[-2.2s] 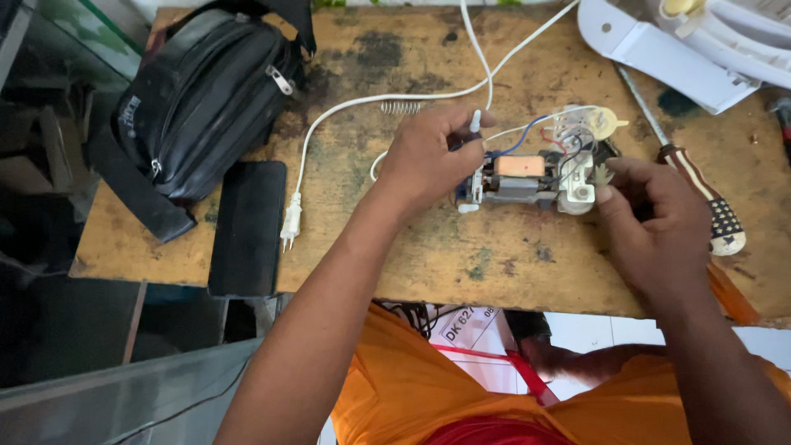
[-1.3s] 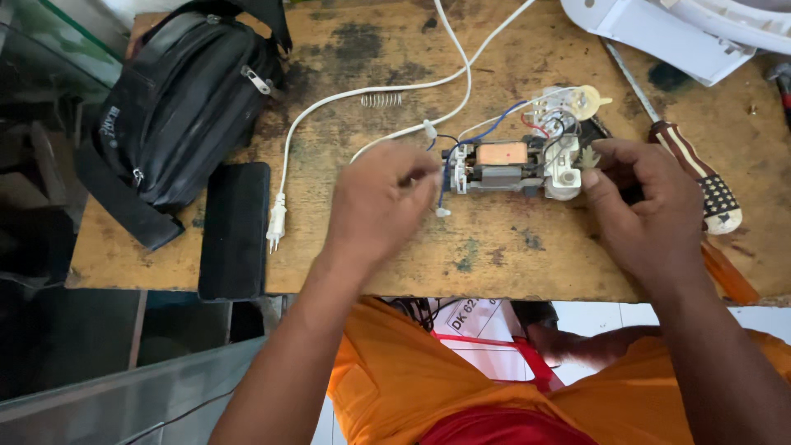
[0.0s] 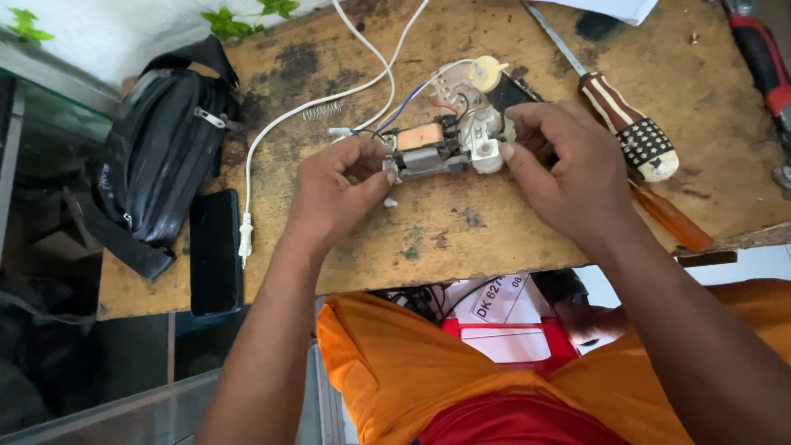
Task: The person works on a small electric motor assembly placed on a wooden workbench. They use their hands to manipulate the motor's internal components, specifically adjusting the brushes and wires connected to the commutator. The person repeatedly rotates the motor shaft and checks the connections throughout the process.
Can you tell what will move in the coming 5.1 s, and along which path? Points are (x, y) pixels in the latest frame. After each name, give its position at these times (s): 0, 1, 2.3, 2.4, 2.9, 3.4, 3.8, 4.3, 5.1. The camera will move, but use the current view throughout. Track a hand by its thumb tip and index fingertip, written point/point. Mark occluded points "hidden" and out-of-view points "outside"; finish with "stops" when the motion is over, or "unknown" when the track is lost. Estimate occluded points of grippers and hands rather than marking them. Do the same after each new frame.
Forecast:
small electric motor assembly with wires and yellow knob: (433, 146) (435, 143) (432, 145) (432, 145) (419, 143) (411, 148) (403, 149) (400, 148) (402, 141)
left hand: (387, 175)/(388, 159) (387, 175)/(383, 158) (387, 172)/(375, 171) (388, 178)/(378, 169) (386, 188)/(389, 167) (380, 197)/(388, 166) (379, 198)/(383, 166) (376, 189)/(382, 166) (382, 181)/(373, 156)
right hand: (509, 148)/(510, 115) (513, 146)/(511, 114) (512, 145)/(520, 110) (511, 147)/(517, 114) (517, 125)/(521, 89) (419, 228)/(422, 171) (409, 230)/(409, 172) (407, 238)/(406, 170) (507, 139)/(518, 114)

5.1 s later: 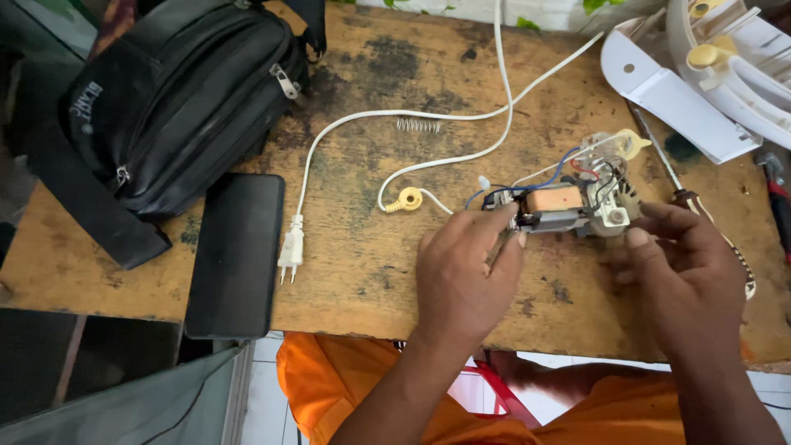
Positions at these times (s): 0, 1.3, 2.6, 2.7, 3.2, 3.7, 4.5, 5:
left hand: (515, 238)/(512, 208) (516, 243)/(504, 196) (517, 245)/(505, 200) (520, 241)/(504, 199) (518, 239)/(498, 198) (519, 238)/(502, 195) (521, 236)/(496, 190) (514, 233)/(490, 189)
right hand: (635, 233)/(646, 213) (630, 240)/(641, 201) (582, 277)/(611, 221) (601, 272)/(623, 218) (614, 272)/(627, 213) (627, 244)/(630, 221) (623, 236)/(616, 215) (620, 231)/(615, 213)

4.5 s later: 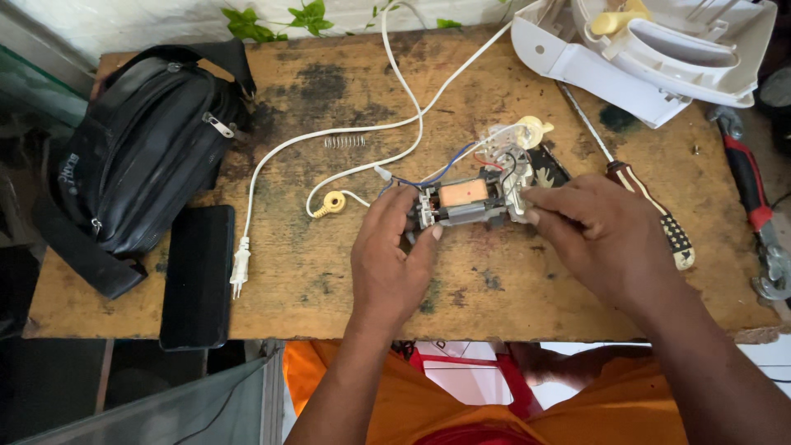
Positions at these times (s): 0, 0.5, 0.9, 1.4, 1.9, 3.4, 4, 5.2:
small electric motor assembly with wires and yellow knob: (472, 198) (472, 196) (471, 178) (468, 172) (466, 170) (473, 179) (477, 184) (479, 187)
left hand: (434, 230)/(412, 189) (431, 227)/(409, 189) (428, 201)/(412, 171) (427, 196)/(412, 170) (428, 196)/(412, 168) (431, 206)/(416, 173) (433, 206)/(422, 175) (434, 211)/(422, 178)
right hand: (535, 216)/(526, 197) (531, 212)/(526, 196) (528, 203)/(531, 167) (513, 186)/(527, 154) (507, 189)/(528, 155) (519, 201)/(533, 175) (526, 205)/(538, 189) (555, 136)/(558, 113)

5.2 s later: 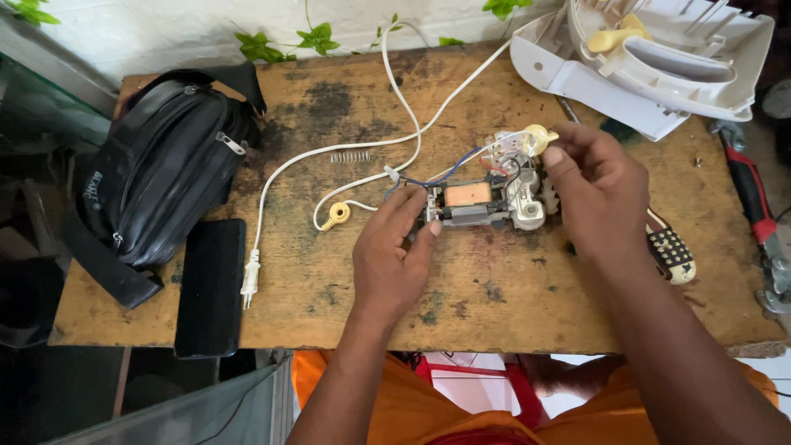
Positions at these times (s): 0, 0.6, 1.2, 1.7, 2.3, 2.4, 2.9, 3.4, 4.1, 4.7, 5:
left hand: (435, 225)/(423, 192) (435, 225)/(421, 191) (435, 226)/(422, 194) (435, 225)/(422, 192) (436, 227)/(421, 189) (434, 226)/(425, 197) (375, 244)/(378, 226) (433, 241)/(411, 213) (434, 229)/(421, 199) stops
right hand: (551, 152)/(555, 129) (556, 142)/(560, 133) (558, 145)/(564, 132) (556, 150)/(564, 132) (557, 164)/(569, 134) (556, 170)/(565, 142) (552, 174)/(550, 150) (552, 175)/(546, 155) (551, 177)/(543, 165) stops

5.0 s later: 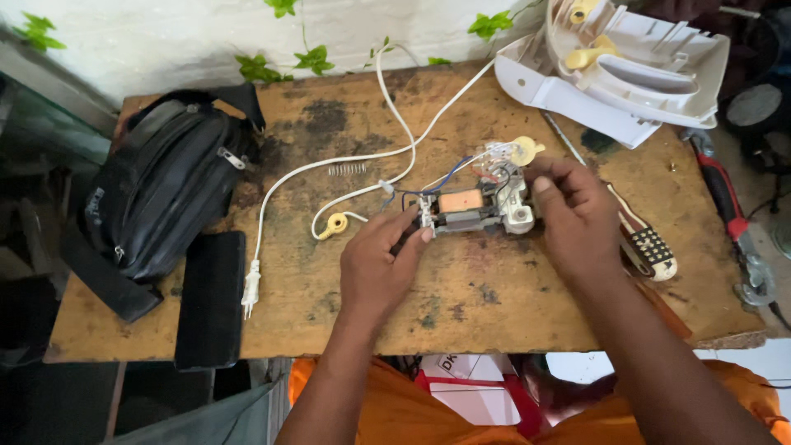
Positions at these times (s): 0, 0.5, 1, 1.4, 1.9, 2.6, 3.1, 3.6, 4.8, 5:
small electric motor assembly with wires and yellow knob: (471, 208) (469, 207) (468, 208) (467, 208) (470, 210) (470, 211) (473, 217) (473, 222) stops
left hand: (429, 233)/(419, 209) (425, 233)/(416, 211) (421, 227)/(413, 206) (419, 228)/(411, 205) (423, 229)/(418, 209) (430, 234)/(420, 206) (433, 239)/(421, 214) (431, 236)/(423, 217) (433, 239)/(423, 224) (435, 241)/(424, 227)
right hand: (543, 182)/(532, 171) (545, 208)/(538, 178) (538, 212)/(538, 186) (567, 209)/(557, 186) (548, 220)/(544, 211) (545, 222)/(534, 191) (547, 229)/(539, 199) (544, 244)/(541, 213) (546, 248)/(544, 213) (546, 247)/(548, 209)

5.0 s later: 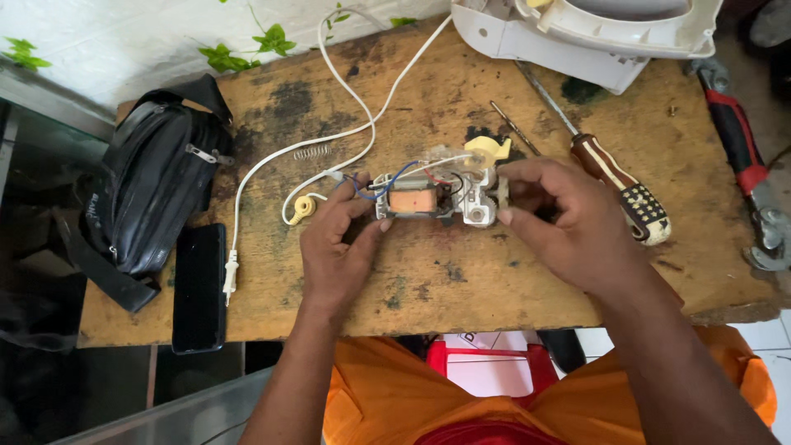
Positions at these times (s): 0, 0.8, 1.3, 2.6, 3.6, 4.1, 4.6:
screwdriver with stars-and-stripes handle: (602, 162) (602, 162) (612, 155) (590, 178) stops
left hand: (389, 220)/(377, 206) (384, 223)/(374, 207) (383, 222)/(375, 205) (387, 222)/(378, 205) (365, 205)/(370, 189) (378, 188)/(380, 187) (377, 185)/(379, 198)
right hand: (504, 218)/(505, 176) (535, 213)/(514, 189) (539, 218)/(505, 181) (502, 146)/(508, 130) (474, 146)/(482, 108) (473, 144)/(474, 113) (472, 143)/(473, 113)

